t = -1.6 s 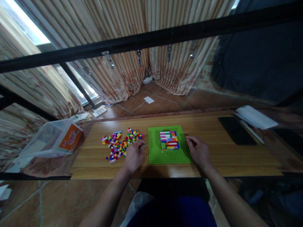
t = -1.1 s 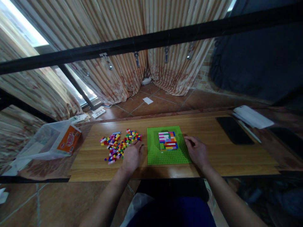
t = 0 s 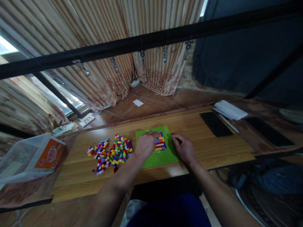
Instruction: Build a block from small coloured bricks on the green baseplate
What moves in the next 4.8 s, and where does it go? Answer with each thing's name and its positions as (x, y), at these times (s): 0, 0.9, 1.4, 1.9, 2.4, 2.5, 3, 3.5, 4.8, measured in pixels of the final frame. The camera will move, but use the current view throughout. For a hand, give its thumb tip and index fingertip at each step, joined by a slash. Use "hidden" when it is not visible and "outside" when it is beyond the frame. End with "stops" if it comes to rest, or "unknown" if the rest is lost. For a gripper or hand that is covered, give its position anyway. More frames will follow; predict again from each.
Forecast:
left hand: (155, 139)/(157, 140) (155, 140)/(157, 139) (156, 142)/(157, 144) (154, 142)/(157, 140) (124, 154)/(128, 151) (120, 156)/(124, 153) (121, 162)/(125, 159) (132, 156)/(134, 156) (151, 140)/(157, 138)

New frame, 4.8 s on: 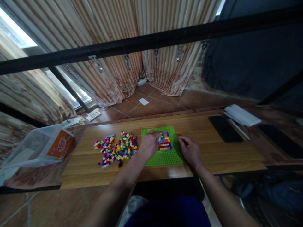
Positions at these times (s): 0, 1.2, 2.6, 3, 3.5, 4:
left hand: (156, 139)/(163, 137) (159, 139)/(162, 135) (160, 138)/(160, 133) (135, 143)/(138, 140) (125, 157)/(129, 156) (129, 153)/(133, 150)

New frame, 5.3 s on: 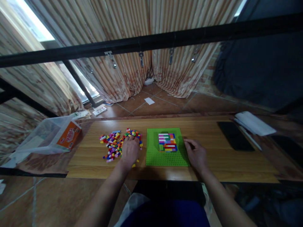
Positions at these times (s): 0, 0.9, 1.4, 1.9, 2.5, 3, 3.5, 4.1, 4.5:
left hand: (137, 145)/(139, 146) (164, 139)/(167, 138) (163, 138)/(167, 138) (162, 137)/(167, 139) (163, 138)/(165, 136) (162, 138)/(164, 137) (139, 132)/(141, 131) (92, 146)/(93, 142) (101, 140)/(103, 139)
right hand: (186, 142)/(183, 142) (186, 142)/(183, 141) (187, 142)/(183, 141) (186, 142)/(183, 141) (187, 142)/(183, 141) (186, 142)/(183, 141) (186, 143)/(183, 142) (182, 158)/(181, 156) (144, 169)/(141, 167)

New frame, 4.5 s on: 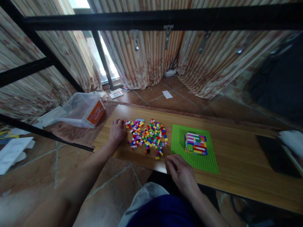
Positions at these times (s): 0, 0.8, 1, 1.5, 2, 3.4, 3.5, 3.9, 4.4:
small purple brick: hidden hidden hidden hidden (160, 149) (197, 142) (196, 141) (197, 140) hidden
right hand: (169, 162)/(165, 160) (162, 155)/(159, 153) (161, 154)/(158, 154) (162, 155)/(160, 158) (163, 155)/(160, 157) (200, 141)/(197, 141) (199, 140)/(196, 141) (200, 141)/(197, 140) (199, 140)/(198, 138)

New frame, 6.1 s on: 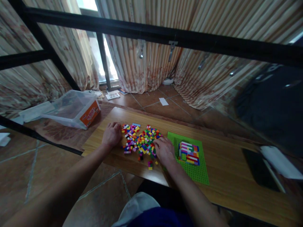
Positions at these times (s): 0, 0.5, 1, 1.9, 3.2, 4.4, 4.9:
right hand: (156, 143)/(152, 145) (194, 157)/(189, 155) (193, 151)/(192, 151) (194, 150)/(193, 150) (154, 159)/(150, 159) (156, 157)/(150, 155) (198, 155)/(194, 154)

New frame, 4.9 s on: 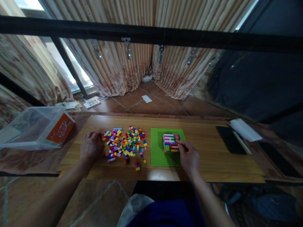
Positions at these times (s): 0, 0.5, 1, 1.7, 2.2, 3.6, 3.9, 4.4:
right hand: (179, 144)/(176, 143) (177, 142)/(175, 141) (177, 139)/(176, 138) (177, 139)/(177, 139) (141, 157)/(138, 159) (176, 148)/(178, 149) (179, 147)/(178, 145) (178, 145)/(174, 143)

